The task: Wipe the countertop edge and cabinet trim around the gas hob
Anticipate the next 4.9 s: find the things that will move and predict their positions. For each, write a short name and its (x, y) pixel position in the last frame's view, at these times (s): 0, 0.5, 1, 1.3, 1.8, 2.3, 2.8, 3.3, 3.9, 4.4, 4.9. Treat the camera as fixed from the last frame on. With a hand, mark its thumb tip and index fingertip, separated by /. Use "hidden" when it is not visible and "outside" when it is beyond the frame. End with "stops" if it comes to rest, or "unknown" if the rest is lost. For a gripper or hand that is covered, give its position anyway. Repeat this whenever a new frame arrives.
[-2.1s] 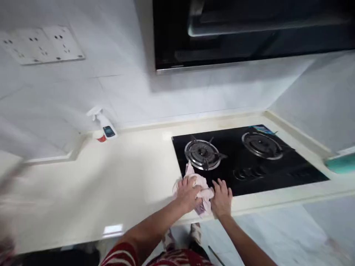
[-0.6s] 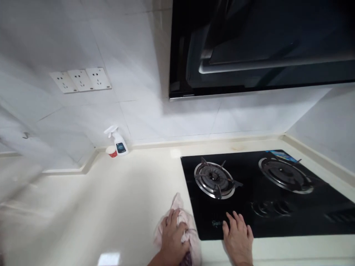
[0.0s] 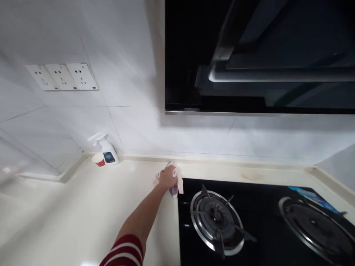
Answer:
pale pink cleaning cloth: (171, 180) (143, 180) (159, 227) (140, 219) (141, 259) (85, 255) outside outside outside outside outside
left hand: (175, 178)/(175, 168) (144, 180)/(143, 172) (166, 238)/(166, 220) (145, 225)/(146, 211) outside/(151, 251) (88, 254)/(87, 237) outside outside/(106, 253) outside outside outside/(104, 256)

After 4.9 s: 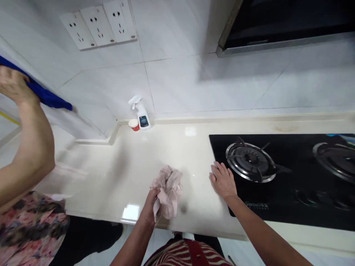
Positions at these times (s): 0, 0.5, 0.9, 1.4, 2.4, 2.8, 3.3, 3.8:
pale pink cleaning cloth: (168, 191) (166, 177) (164, 191) (140, 201) (197, 187) (202, 164) (215, 191) (277, 221)
left hand: (159, 186)/(165, 183) (170, 179)/(169, 169) (171, 195)/(172, 185) (145, 194)/(143, 183) (176, 187)/(178, 177) (168, 179)/(167, 173) stops
right hand: (213, 174)/(212, 166) (213, 174)/(212, 167) (214, 176)/(213, 168) (213, 175)/(212, 167) (189, 199)/(193, 182) (203, 164)/(201, 157) (216, 193)/(215, 185) (284, 225)/(284, 216)

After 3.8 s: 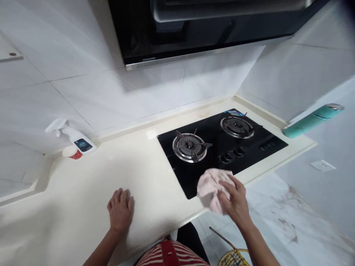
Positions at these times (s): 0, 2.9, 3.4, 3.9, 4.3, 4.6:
pale pink cleaning cloth: (215, 190) (264, 135) (257, 154) (248, 167) (248, 165) (241, 172)
right hand: (219, 191)/(217, 183) (252, 130)/(253, 126) (248, 156)/(245, 151) (241, 174)/(236, 167) (239, 171)/(236, 165) (230, 176)/(229, 169)

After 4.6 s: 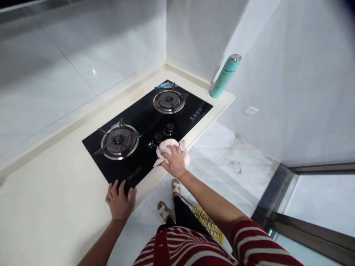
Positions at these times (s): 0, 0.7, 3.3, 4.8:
pale pink cleaning cloth: (171, 154) (178, 149) (178, 162) (112, 245)
left hand: (130, 189)/(124, 182) (133, 189)/(126, 181) (114, 242)/(111, 236) outside
right hand: (161, 162)/(162, 155) (174, 155)/(174, 149) (176, 163)/(175, 156) outside/(89, 265)

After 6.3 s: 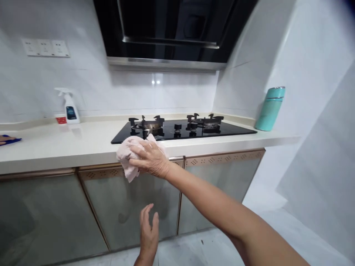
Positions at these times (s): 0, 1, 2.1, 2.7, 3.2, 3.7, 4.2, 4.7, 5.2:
pale pink cleaning cloth: (136, 154) (268, 143) hidden (138, 192) (141, 168) (178, 174) (96, 186) (158, 179) (105, 195)
left hand: (155, 213)/(154, 206) (167, 210)/(166, 206) (154, 176)/(152, 164) (131, 183)/(142, 182) (145, 173)/(140, 169) (181, 180)/(182, 171) (107, 188)/(99, 179) (166, 188)/(162, 170) (110, 189)/(103, 185)
right hand: (137, 163)/(132, 161) (263, 141)/(267, 138) unknown

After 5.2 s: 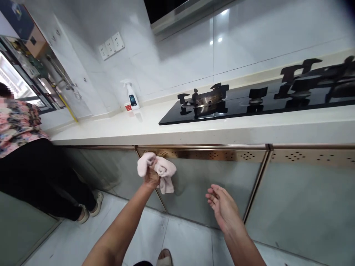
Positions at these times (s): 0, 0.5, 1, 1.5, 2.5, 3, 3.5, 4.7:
pale pink cleaning cloth: (158, 170) (162, 192) (178, 181) (205, 186) (289, 160) (261, 162) hidden (259, 138)
left hand: (162, 166)/(156, 161) (155, 178)/(148, 173) (182, 178)/(175, 170) (188, 170)/(183, 155) (183, 159)/(176, 144) (205, 160)/(204, 147) (175, 161)/(160, 147) (157, 134)/(157, 131)
right hand: (213, 188)/(213, 187) (205, 190)/(205, 189) (202, 185)/(201, 185) (213, 182)/(206, 172) (274, 160)/(276, 151) (237, 164)/(245, 154) unknown

